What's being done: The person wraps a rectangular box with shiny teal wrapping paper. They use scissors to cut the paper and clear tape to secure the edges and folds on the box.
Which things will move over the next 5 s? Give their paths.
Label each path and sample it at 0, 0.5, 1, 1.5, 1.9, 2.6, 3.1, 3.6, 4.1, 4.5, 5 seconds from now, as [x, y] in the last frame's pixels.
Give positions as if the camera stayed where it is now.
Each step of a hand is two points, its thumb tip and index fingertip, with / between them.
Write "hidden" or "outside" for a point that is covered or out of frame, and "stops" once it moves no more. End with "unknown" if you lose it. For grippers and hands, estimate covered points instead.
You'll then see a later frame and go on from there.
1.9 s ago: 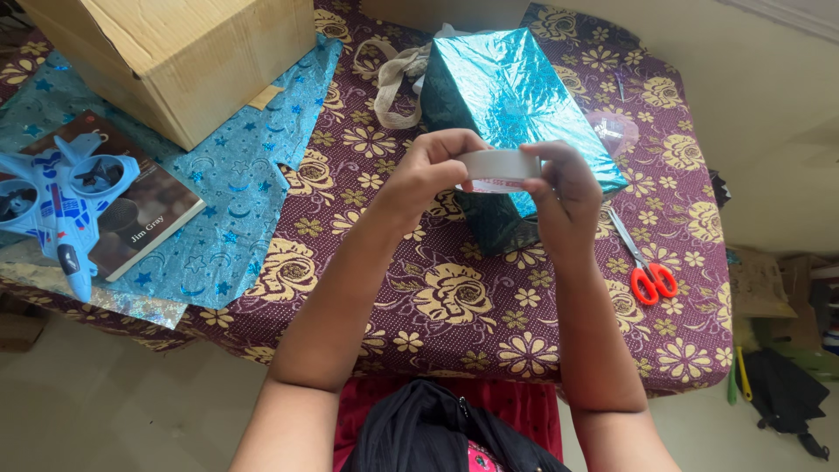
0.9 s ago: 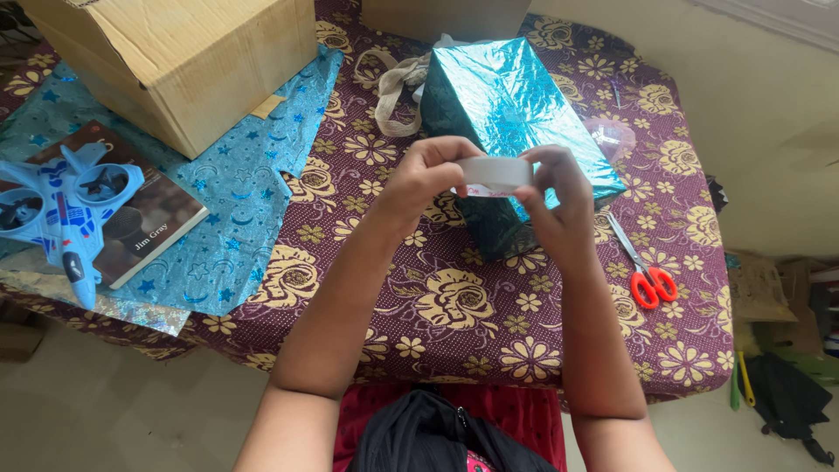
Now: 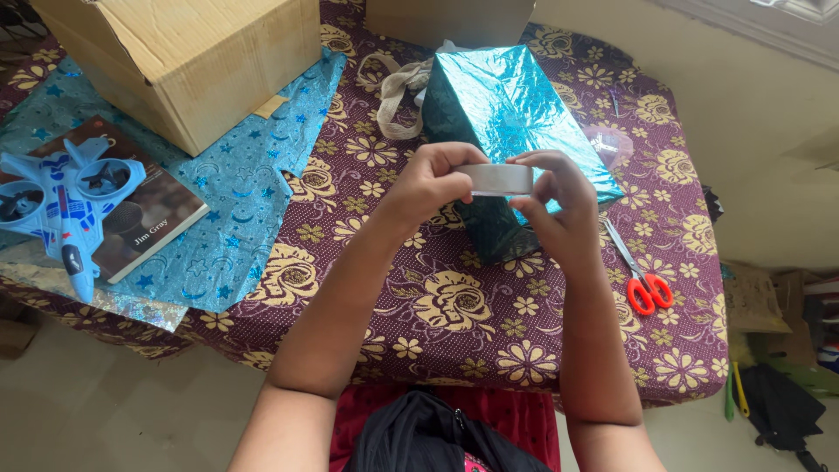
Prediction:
left hand: [467, 183]/[491, 175] [466, 184]/[495, 176] [465, 180]/[494, 167] [478, 192]/[505, 179] [472, 187]/[502, 175] [475, 190]/[491, 193] [473, 183]/[490, 186] [465, 178]/[488, 188] [472, 182]/[488, 192] [460, 168]/[480, 182] [471, 185]/[471, 184]
right hand: [509, 200]/[524, 168] [525, 188]/[532, 164] [534, 176]/[535, 155] [509, 191]/[520, 168] [519, 191]/[527, 168] [522, 188]/[525, 166] [519, 190]/[527, 167] [525, 185]/[527, 164] [514, 187]/[523, 165] stops

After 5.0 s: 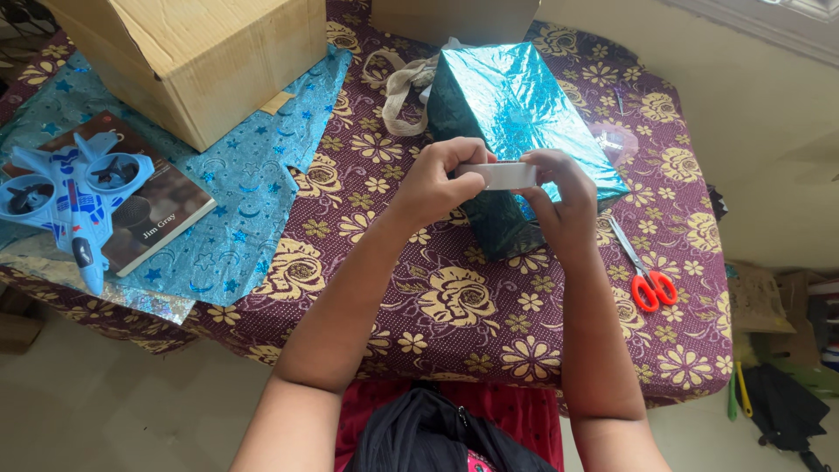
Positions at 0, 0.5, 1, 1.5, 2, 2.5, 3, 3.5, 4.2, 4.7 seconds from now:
roll of clear tape: [497, 176] [513, 149] [519, 144] [518, 146] [514, 181] [512, 176] [505, 180] [512, 174] [523, 149] [520, 150]
left hand: [477, 180]/[476, 179] [472, 149]/[477, 140] [485, 151]/[481, 144] [481, 150]/[472, 147] [486, 186]/[505, 185] [483, 183]/[497, 189] [484, 192]/[491, 190] [482, 191]/[506, 181] [493, 155]/[487, 152] [479, 152]/[471, 151]
right hand: [520, 183]/[529, 158] [516, 179]/[543, 158] [515, 178]/[544, 162] [514, 179]/[540, 164] [532, 187]/[535, 163] [532, 184]/[534, 160] [527, 186]/[533, 162] [537, 178]/[541, 159] [527, 179]/[554, 161] [515, 189]/[533, 167]

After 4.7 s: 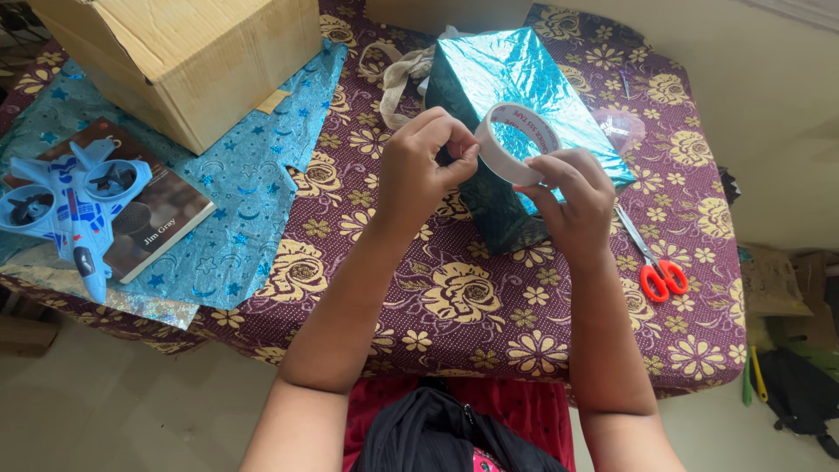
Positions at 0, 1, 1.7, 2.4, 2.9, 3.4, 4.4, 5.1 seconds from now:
roll of clear tape: [518, 143] [513, 142] [506, 147] [537, 156] [546, 176] [550, 179] [497, 126] [510, 128]
left hand: [476, 147]/[467, 147] [481, 146]/[461, 108] [461, 125]/[459, 120] [460, 142]/[460, 106] [478, 185]/[513, 136] [502, 193]/[523, 179] [503, 162]/[494, 158] [508, 169]/[503, 176]
right hand: [515, 183]/[532, 160] [524, 178]/[539, 154] [523, 181]/[535, 160] [570, 186]/[578, 151] [592, 189]/[581, 155] [605, 178]/[577, 149] [529, 169]/[535, 163] [542, 169]/[536, 173]

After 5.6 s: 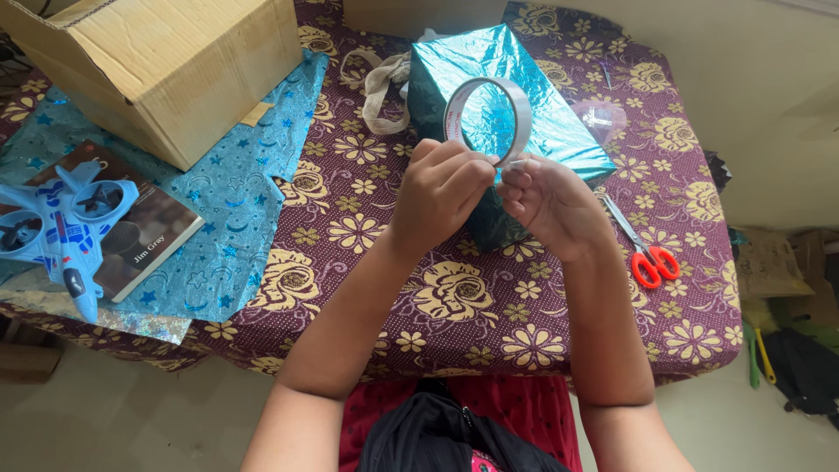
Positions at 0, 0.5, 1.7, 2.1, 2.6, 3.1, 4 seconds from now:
roll of clear tape: [488, 122] [473, 125] [475, 147] [479, 153] [478, 153] [472, 185] [460, 231]
left hand: [493, 171]/[482, 179] [482, 165]/[476, 169] [490, 175]/[475, 172] [485, 180]/[478, 178] [487, 182]/[480, 178] [477, 199]/[491, 164] [470, 235]/[469, 182]
right hand: [531, 160]/[518, 164] [524, 162]/[519, 154] [505, 165]/[514, 163] [523, 155]/[522, 156] [512, 154]/[524, 152] [494, 162]/[505, 162] [482, 176]/[496, 156]

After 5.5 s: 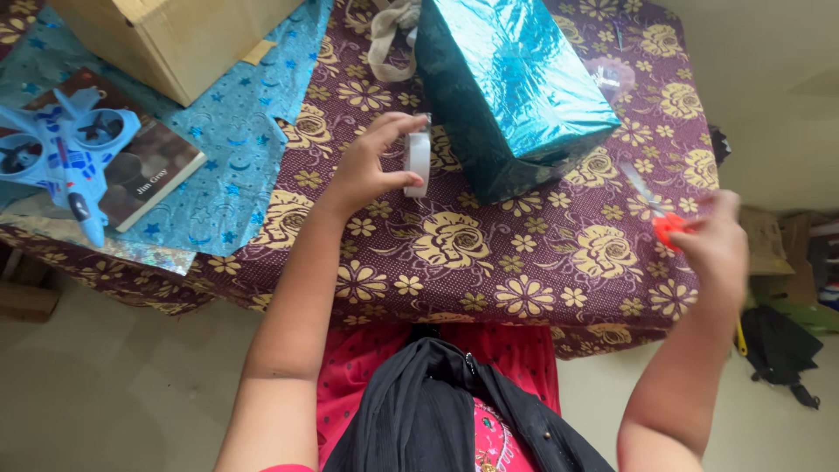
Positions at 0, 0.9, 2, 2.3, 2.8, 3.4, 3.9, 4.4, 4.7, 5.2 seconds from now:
roll of clear tape: [417, 164] [410, 173] [416, 185] [416, 183] [416, 182] [402, 174] [391, 192] [418, 184] stops
red-handled scissors: [659, 214] [484, 192] [482, 190] [483, 185] [476, 188] [552, 227] [643, 232] [663, 225] stops
small piece of clear tape: hidden hidden hidden hidden hidden [408, 114] [454, 149] [506, 187] [550, 187] [559, 177]
left hand: [423, 185]/[426, 117] [410, 197]/[428, 133] [417, 210]/[443, 146] [419, 208]/[442, 143] [423, 209]/[443, 136] [408, 200]/[409, 101] [403, 203]/[446, 130] [495, 227]/[532, 144] [510, 247]/[561, 179] [528, 179]/[543, 133]
right hand: [670, 235]/[703, 202] [495, 205]/[498, 187] [497, 200]/[493, 180] [496, 197]/[495, 179] [485, 199]/[484, 178] [563, 248]/[566, 227] [647, 249]/[657, 229] [597, 215]/[602, 207] [529, 214]/[548, 184] [591, 215]/[616, 207]

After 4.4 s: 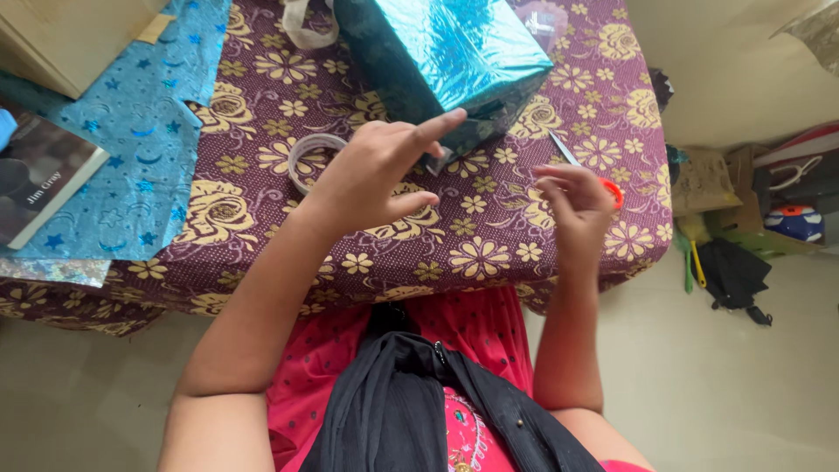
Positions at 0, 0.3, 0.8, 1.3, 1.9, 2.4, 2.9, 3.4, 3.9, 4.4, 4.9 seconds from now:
small piece of clear tape: [438, 160] [486, 155] [498, 144] [507, 135] [498, 121] [496, 120] hidden hidden hidden hidden hidden
left hand: [435, 203]/[454, 110] [454, 222]/[491, 145] [464, 150]/[470, 98] [473, 126]/[483, 75] [472, 122]/[481, 72] [471, 122]/[482, 70] [473, 126]/[484, 75] [496, 121]/[490, 75] [488, 112]/[494, 72] [377, 113]/[360, 78] [327, 193]/[322, 181]
right hand: [540, 179]/[544, 170] [470, 186]/[485, 152] [535, 179]/[557, 168] [502, 137]/[527, 125] [488, 124]/[513, 114] [486, 120]/[518, 116] [488, 117]/[526, 107] [492, 116]/[544, 95] [520, 94]/[555, 77] [566, 95]/[572, 107] [342, 204]/[311, 157]

